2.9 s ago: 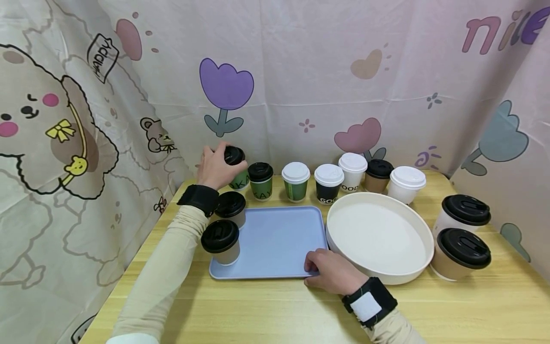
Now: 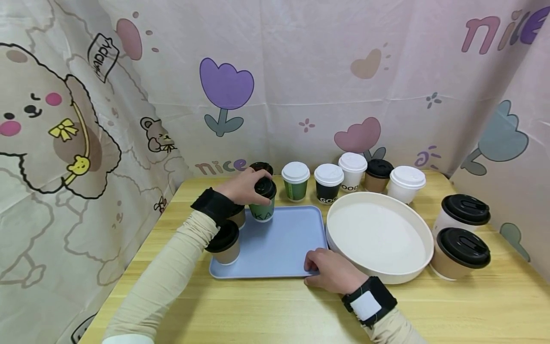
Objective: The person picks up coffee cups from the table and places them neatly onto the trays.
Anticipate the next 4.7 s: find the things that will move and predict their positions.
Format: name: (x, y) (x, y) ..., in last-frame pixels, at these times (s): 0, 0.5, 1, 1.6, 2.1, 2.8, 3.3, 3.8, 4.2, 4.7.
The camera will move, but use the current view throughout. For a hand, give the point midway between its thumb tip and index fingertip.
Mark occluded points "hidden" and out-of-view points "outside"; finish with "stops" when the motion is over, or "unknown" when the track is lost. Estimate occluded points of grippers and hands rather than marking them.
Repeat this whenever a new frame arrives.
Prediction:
left hand: (265, 191) (267, 195) (268, 197) (269, 198) (268, 198) (270, 192) (270, 179) (262, 170) (255, 165) (256, 164)

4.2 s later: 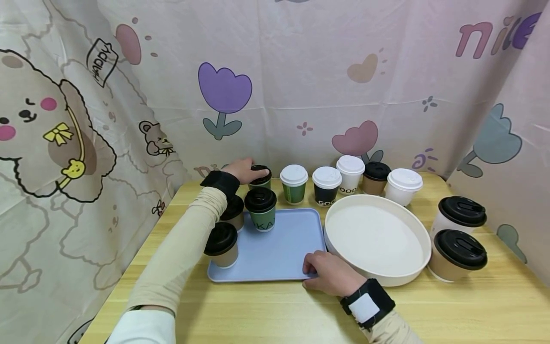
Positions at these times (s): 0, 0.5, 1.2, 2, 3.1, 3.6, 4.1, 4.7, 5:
green cup with black lid: (260, 179) (260, 179) (264, 177) (264, 177) (264, 177) (260, 170) (257, 162) (255, 159) (258, 174)
left hand: (254, 168) (254, 166) (262, 171) (260, 174) (260, 173) (255, 161) (251, 150) (246, 150) (253, 161)

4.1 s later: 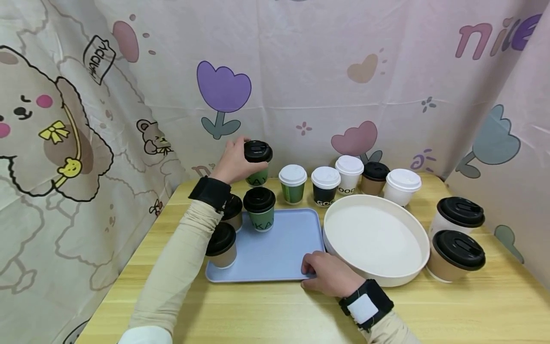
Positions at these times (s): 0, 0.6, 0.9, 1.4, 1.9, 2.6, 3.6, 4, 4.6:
green cup with black lid: (257, 162) (256, 159) (259, 174) (264, 204) (260, 228) (260, 231) stops
left hand: (251, 150) (245, 150) (252, 161) (264, 194) (263, 218) (263, 222) stops

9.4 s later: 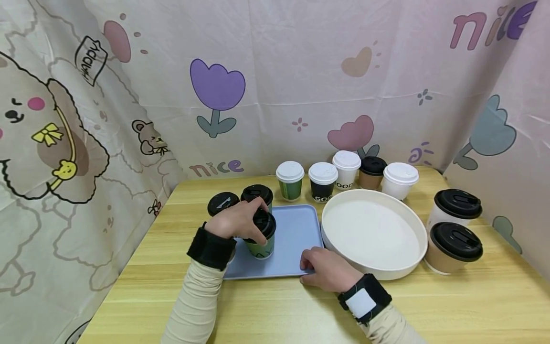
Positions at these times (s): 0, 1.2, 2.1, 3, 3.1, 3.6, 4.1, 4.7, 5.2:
left hand: (260, 229) (261, 223) (255, 187) (276, 179) (279, 176) (286, 169) (290, 169) stops

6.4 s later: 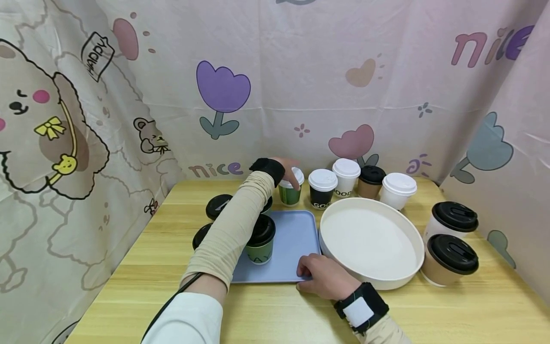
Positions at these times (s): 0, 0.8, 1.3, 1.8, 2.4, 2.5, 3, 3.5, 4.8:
left hand: (294, 174) (294, 179) (293, 181) (292, 184) (291, 184) (290, 185) (289, 185) (286, 181) (290, 180)

